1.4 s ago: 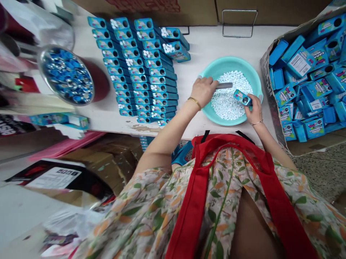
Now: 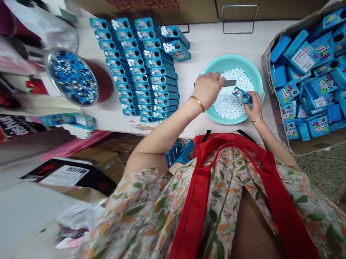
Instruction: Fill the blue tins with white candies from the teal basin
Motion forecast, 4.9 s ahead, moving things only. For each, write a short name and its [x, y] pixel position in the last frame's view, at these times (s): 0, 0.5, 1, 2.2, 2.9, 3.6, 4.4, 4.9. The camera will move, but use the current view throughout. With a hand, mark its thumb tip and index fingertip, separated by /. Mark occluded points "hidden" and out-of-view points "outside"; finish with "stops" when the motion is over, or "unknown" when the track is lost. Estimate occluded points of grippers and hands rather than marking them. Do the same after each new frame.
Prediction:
narrow metal scoop: [228, 83] [232, 101] [234, 98] [234, 104] [235, 100] [185, 53] [233, 98] [234, 99]
blue candy tin: [242, 95] [248, 89] [240, 97] [249, 90] [243, 103] [184, 60] [183, 63] [183, 63]
blue candy tin: hidden hidden hidden hidden hidden hidden [266, 111] [258, 106]
left hand: [219, 84]/[222, 85] [229, 106]/[234, 103] [224, 98]/[228, 99] [227, 107]/[229, 103] [227, 104]/[231, 96] [187, 68]/[181, 60] [229, 101]/[235, 99] [224, 101]/[229, 97]
right hand: [242, 102]/[244, 93] [246, 98]/[253, 87] [241, 103]/[242, 93] [245, 96]/[252, 86] [237, 104]/[238, 96] [288, 93]/[306, 88] [257, 115]/[274, 96] [255, 112]/[263, 102]

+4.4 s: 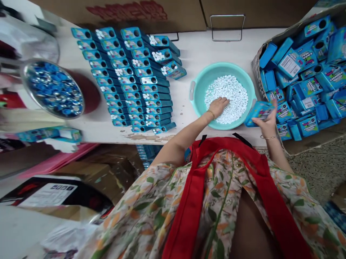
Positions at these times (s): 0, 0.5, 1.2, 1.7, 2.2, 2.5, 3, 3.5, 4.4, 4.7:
narrow metal scoop: [227, 101] [228, 103] [234, 105] [227, 100] [232, 112] [229, 105] [224, 88] [230, 112] [233, 105] [223, 90]
blue candy tin: [259, 114] [252, 109] [238, 106] [251, 98] [253, 99] [237, 103] [241, 101] [239, 102] [236, 103] [241, 99]
left hand: [224, 105]/[229, 102] [219, 106]/[223, 102] [229, 107]/[229, 108] [221, 104]/[225, 102] [223, 116]/[228, 112] [219, 106]/[225, 104] [214, 92]/[219, 91] [225, 116]/[231, 114] [226, 106]/[227, 108] [214, 96]/[220, 94]
right hand: [251, 119]/[267, 99] [249, 115]/[256, 105] [236, 110]/[236, 102] [246, 106]/[255, 95] [248, 106]/[257, 95] [237, 108]/[238, 100] [240, 108]/[243, 99] unknown

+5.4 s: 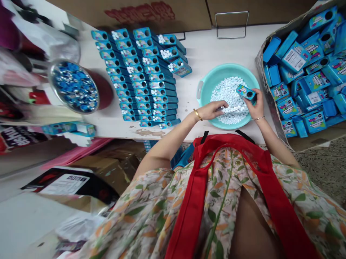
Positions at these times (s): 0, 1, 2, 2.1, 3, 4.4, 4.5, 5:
narrow metal scoop: [232, 109] [226, 95] [229, 104] [231, 102] [220, 90] [228, 103] [225, 102] [224, 95]
blue candy tin: [246, 94] [233, 101] [233, 101] [233, 102] [220, 98] [177, 72] stops
blue candy tin: hidden hidden hidden hidden hidden [259, 107] [245, 114] [244, 114]
left hand: [223, 113]/[227, 109] [219, 100]/[221, 97] [220, 107]/[225, 103] [222, 106]/[227, 101] [216, 102]/[211, 95] [222, 108]/[224, 103] [220, 108]/[222, 104] [217, 101]/[220, 98]
right hand: [243, 99]/[249, 90] [234, 105]/[235, 98] [235, 107]/[234, 99] [235, 108]/[233, 100] [220, 110]/[222, 97] [265, 106]/[259, 98] [250, 110]/[241, 108] [246, 111]/[245, 106]

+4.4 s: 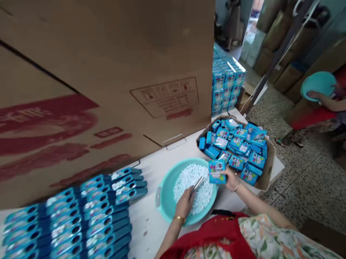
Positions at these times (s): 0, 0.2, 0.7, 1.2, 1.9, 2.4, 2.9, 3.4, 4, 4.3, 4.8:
narrow metal scoop: [197, 184] [195, 185] [190, 180] [198, 181] [196, 184] [195, 181] [188, 173] [202, 190] [195, 185] [195, 182] [201, 182]
blue candy tin: [217, 172] [212, 185] [213, 185] [217, 181] [214, 170] [203, 177] [206, 172] [210, 165] [202, 177] [203, 177] [205, 171]
left hand: [193, 193]/[194, 187] [191, 194]/[192, 189] [185, 190]/[187, 185] [195, 190]/[200, 183] [185, 195]/[188, 184] [186, 189]/[190, 185] [180, 181]/[183, 176] [201, 198]/[204, 190] [184, 195]/[189, 190] [188, 189]/[191, 187] [197, 189]/[202, 185]
right hand: [219, 169]/[214, 166] [212, 180]/[207, 182] [212, 181]/[210, 177] [216, 178]/[217, 177] [214, 176]/[215, 167] [206, 181]/[201, 174] [208, 177]/[207, 169] [210, 172]/[211, 161] [205, 182]/[202, 175] [207, 181]/[202, 174] [207, 177]/[206, 167]

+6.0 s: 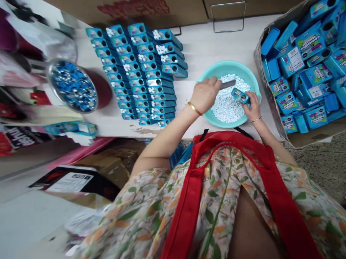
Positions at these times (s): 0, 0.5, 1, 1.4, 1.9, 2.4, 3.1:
narrow metal scoop: [228, 84] [231, 113] [229, 98] [234, 97] [232, 107] [229, 102] [233, 97]
blue candy tin: [241, 96] [248, 90] [240, 95] [239, 97] [247, 91] [242, 93] [230, 103]
left hand: [218, 92]/[222, 88] [229, 115]/[233, 112] [220, 103]/[224, 98] [224, 99]/[227, 97] [227, 110]/[231, 110] [219, 108]/[223, 102] [222, 108]/[225, 95]
right hand: [241, 102]/[242, 93] [245, 99]/[251, 87] [240, 101]/[242, 92] [238, 102]/[239, 94] [245, 99]/[251, 88] [241, 100]/[244, 91] [228, 108]/[229, 101]

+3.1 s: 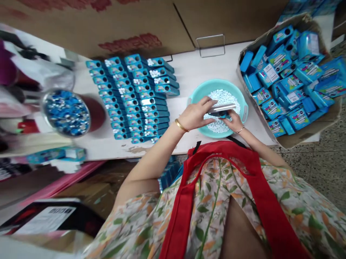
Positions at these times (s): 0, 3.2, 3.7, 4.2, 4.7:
narrow metal scoop: [223, 107] [202, 95] [208, 100] [221, 113] [214, 107]
blue candy tin: hidden [249, 116] [244, 109] [244, 107] [239, 102]
left hand: [213, 118]/[215, 106] [203, 107]/[199, 105] [202, 106]/[202, 101] [217, 118]/[223, 115] [207, 114]/[209, 108]
right hand: [219, 118]/[220, 111] [251, 120]/[252, 115] [245, 111]/[248, 104] [245, 109]/[246, 105] [239, 109]/[244, 100]

